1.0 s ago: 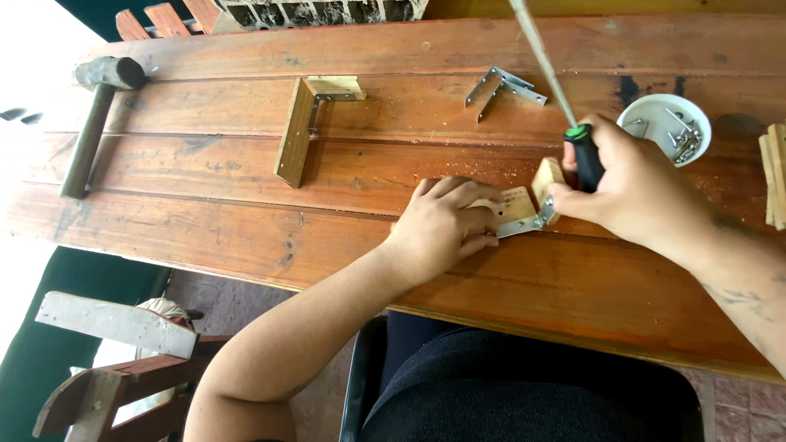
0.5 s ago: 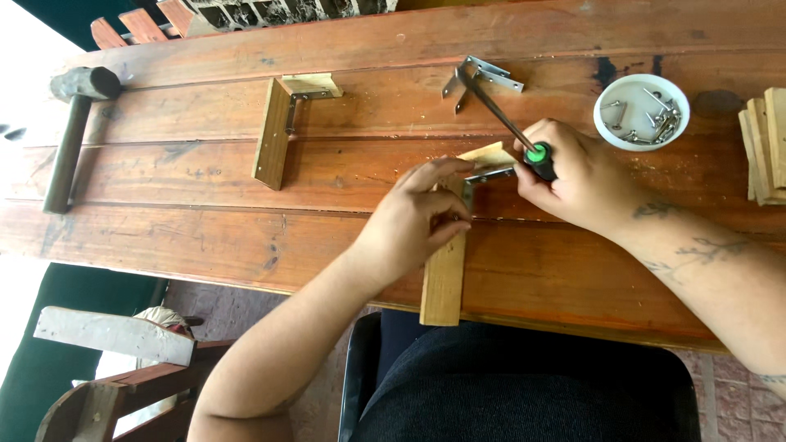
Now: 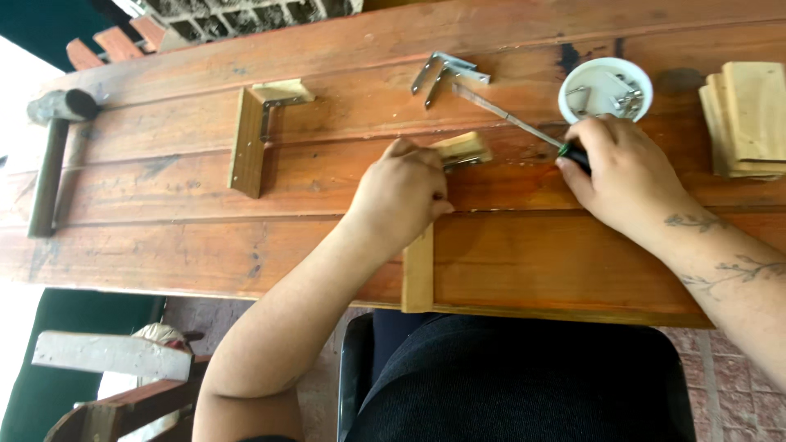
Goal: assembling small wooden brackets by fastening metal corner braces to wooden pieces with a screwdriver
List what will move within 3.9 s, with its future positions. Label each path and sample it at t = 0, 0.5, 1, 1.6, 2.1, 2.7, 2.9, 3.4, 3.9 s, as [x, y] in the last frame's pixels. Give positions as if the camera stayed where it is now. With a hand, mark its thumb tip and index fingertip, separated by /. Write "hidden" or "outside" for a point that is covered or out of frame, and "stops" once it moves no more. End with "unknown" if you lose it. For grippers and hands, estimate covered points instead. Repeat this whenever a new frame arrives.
screwdriver with black and green handle: [540, 135] [516, 163] stops
L-shaped wooden bracket with metal brace: [422, 227] [413, 226] [414, 233] [421, 234] [430, 237] [450, 226] [444, 217] [408, 239] [358, 216]
small metal screw: hidden hidden [440, 222] [459, 226] [454, 208] hidden hidden hidden hidden
left hand: [447, 212]/[441, 199] [439, 205]/[428, 198] [438, 218]/[433, 207] [425, 201]/[433, 198] [425, 197]/[445, 191] [448, 195]/[460, 199] [434, 188]/[458, 183] [392, 238]/[386, 221] [316, 246]/[315, 232]
right hand: [558, 162]/[567, 134] [436, 202]/[430, 190] [441, 205]/[437, 203] [470, 222]/[466, 219] [462, 210]/[458, 198] [499, 154]/[493, 121] [494, 158]/[485, 140] [442, 235]/[428, 196] [394, 181]/[382, 184]

